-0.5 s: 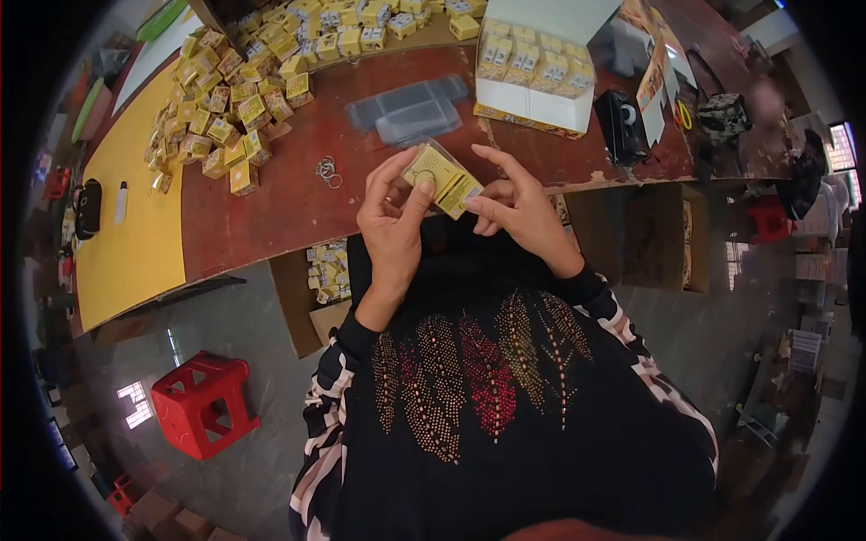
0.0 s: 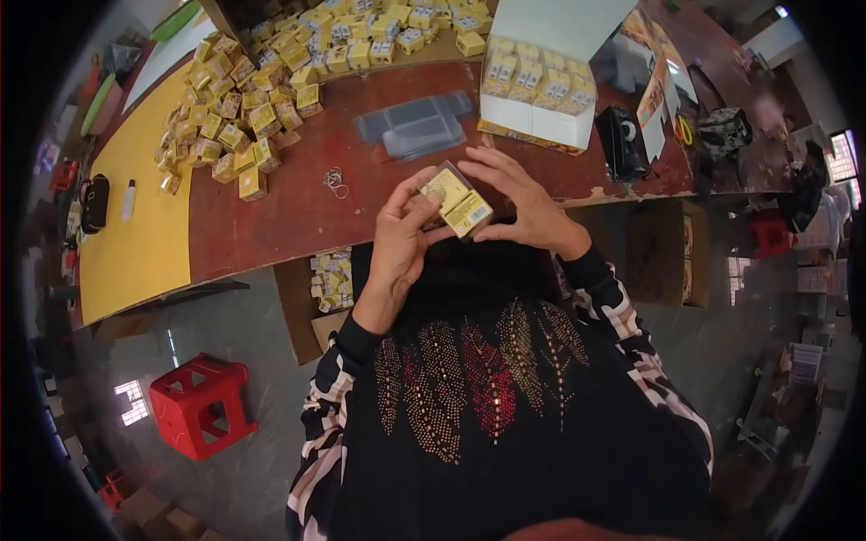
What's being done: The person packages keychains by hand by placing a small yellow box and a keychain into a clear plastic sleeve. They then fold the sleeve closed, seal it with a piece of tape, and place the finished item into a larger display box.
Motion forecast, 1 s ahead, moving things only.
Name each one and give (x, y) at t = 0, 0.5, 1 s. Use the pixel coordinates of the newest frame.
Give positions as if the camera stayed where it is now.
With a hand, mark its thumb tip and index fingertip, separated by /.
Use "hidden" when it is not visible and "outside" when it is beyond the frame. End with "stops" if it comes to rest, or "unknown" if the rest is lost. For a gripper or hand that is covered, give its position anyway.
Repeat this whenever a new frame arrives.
small yellow box in clear plastic sleeve: (456, 200) (475, 193) (558, 123)
left hand: (436, 194)/(436, 171) (467, 216)/(469, 175) (475, 219)/(481, 180)
right hand: (477, 234)/(463, 170) (518, 177)/(495, 175) (570, 143)/(587, 114)

